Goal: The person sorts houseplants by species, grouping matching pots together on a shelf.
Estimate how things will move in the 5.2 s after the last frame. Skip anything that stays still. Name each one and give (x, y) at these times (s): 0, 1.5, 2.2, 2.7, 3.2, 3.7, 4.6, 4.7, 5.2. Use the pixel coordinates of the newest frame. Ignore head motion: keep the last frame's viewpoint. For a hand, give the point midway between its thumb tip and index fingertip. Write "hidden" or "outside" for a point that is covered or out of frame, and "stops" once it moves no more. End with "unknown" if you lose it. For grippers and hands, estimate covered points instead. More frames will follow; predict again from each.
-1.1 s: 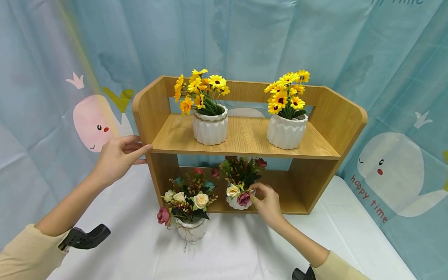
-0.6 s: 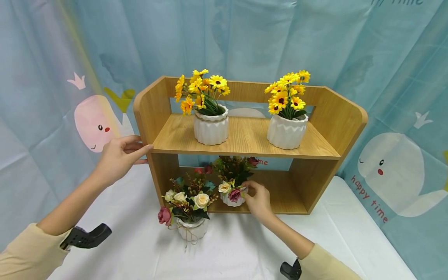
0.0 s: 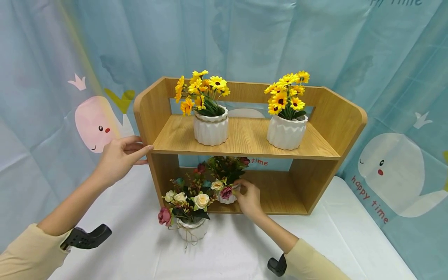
white pot of cream and pink roses: (226, 184) (217, 186) stops
white pot of mixed roses with twine: (190, 212) (190, 212) (190, 212) (190, 212) (187, 213) (185, 224) (201, 246) (206, 245) (231, 246)
right hand: (229, 190) (221, 194) (210, 212) (193, 223) (186, 229) (186, 237) (208, 255) (213, 254) (240, 255)

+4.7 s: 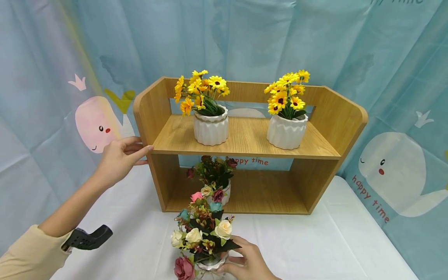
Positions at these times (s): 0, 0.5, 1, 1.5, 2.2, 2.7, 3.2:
white pot of mixed roses with twine: (206, 245) (231, 246) (252, 238) (260, 223) (259, 202) (261, 194) (262, 189)
right hand: (213, 254) (240, 255) (260, 254) (266, 241) (261, 219) (261, 208) (261, 201)

